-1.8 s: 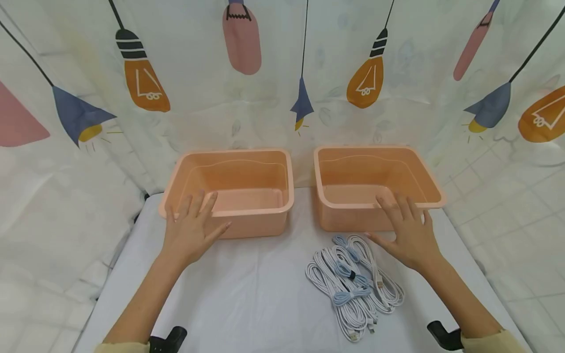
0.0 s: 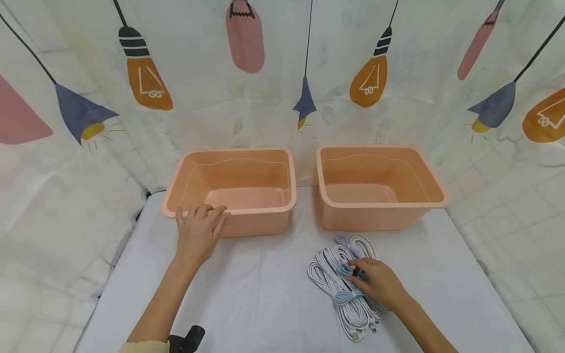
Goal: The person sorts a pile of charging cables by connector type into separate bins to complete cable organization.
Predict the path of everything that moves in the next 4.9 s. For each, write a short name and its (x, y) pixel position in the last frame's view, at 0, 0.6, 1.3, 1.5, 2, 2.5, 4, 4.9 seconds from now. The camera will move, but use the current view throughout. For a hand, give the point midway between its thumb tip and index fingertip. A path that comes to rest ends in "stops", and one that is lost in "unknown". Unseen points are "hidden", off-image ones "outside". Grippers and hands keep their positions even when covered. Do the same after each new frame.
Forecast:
small blue cable bundle with black strap: (355, 272) (351, 264) (343, 248) (340, 242) (331, 227) (322, 210) (284, 164) (254, 193)
right hand: (341, 276) (336, 266) (328, 249) (327, 245) (319, 230) (310, 210) (269, 164) (257, 152)

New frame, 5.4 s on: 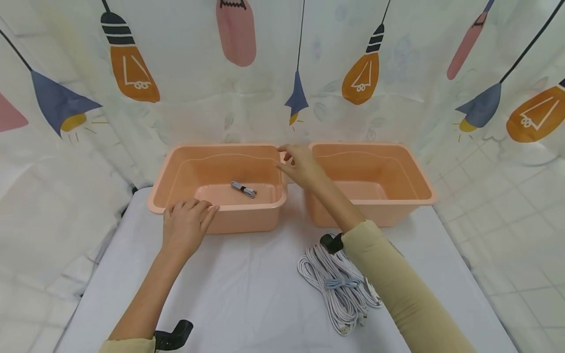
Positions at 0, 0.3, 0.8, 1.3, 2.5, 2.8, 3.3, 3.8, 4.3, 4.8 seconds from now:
small pale blue cable bundle: (339, 246) (339, 246) (339, 246) (339, 246) (338, 242) (339, 241) (340, 241) (338, 238) (335, 232) (327, 225)
right hand: (266, 157) (276, 165) (292, 182) (306, 209) (331, 244) (331, 246) (335, 245) (332, 242) (328, 235) (321, 227)

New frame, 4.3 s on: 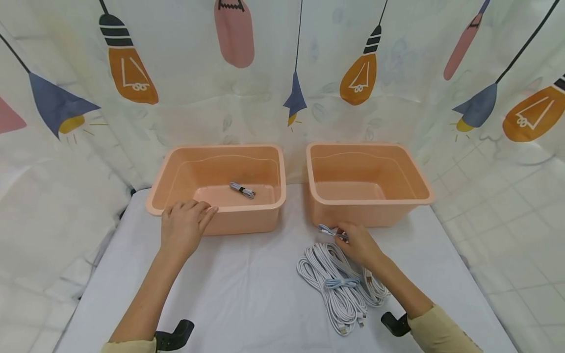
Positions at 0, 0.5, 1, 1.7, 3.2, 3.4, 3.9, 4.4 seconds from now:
small pale blue cable bundle: (334, 232) (326, 225) (316, 206) (295, 174) (269, 200) stops
right hand: (327, 235) (320, 227) (308, 207) (285, 173) (247, 143) (250, 148) (265, 161) (280, 179)

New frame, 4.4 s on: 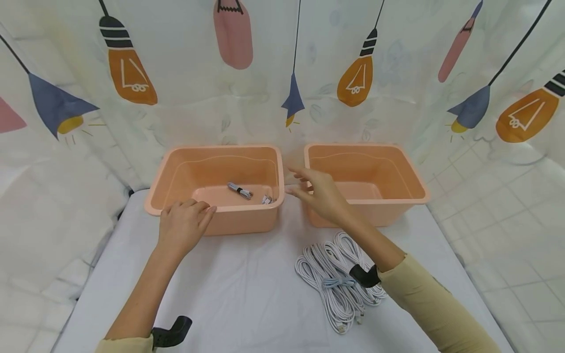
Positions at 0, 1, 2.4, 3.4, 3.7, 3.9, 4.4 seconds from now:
small light blue cable bundle: (339, 281) (339, 281) (339, 281) (334, 257) (327, 244) (320, 237) (305, 214)
right hand: (279, 179) (311, 232) (327, 284) (321, 261) (316, 245) (309, 239) (292, 215)

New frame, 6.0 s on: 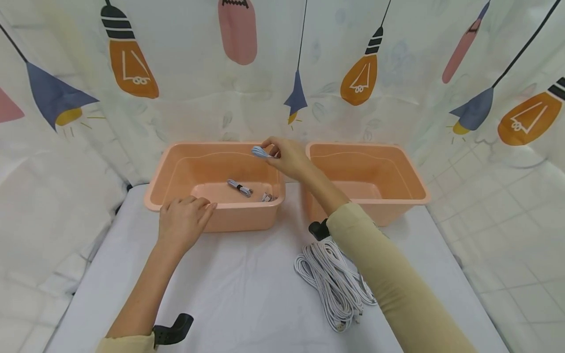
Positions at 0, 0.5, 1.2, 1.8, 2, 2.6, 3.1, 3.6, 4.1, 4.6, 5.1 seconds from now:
small light blue cable bundle: (266, 154) (254, 145) (259, 199) stops
large coiled white cable: (362, 281) (362, 281) (362, 281) (362, 281) (362, 281) (362, 281) (362, 281) (362, 281) (362, 281) (362, 266) (364, 263)
left hand: (200, 207) (200, 207) (212, 201) (236, 197) (244, 196) (272, 197) (300, 205) (319, 204) (329, 202) stops
right hand: (253, 154) (242, 143) (263, 151) (283, 171) (293, 179) (319, 202) (338, 220) (347, 235) (348, 250) (349, 257) (352, 258)

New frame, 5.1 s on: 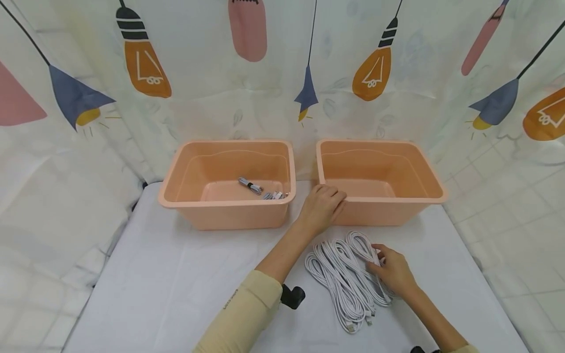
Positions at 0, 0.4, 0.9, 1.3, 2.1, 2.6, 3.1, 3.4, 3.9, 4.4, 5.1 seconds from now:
large coiled white cable: (376, 263) (378, 259) (385, 258) (393, 255) (405, 226) (406, 193) (399, 169) (400, 160) (398, 148) (367, 192) (367, 192)
right hand: (364, 258) (367, 257) (374, 255) (381, 251) (392, 221) (391, 187) (385, 163) (386, 154) (387, 141) (389, 145) (391, 161)

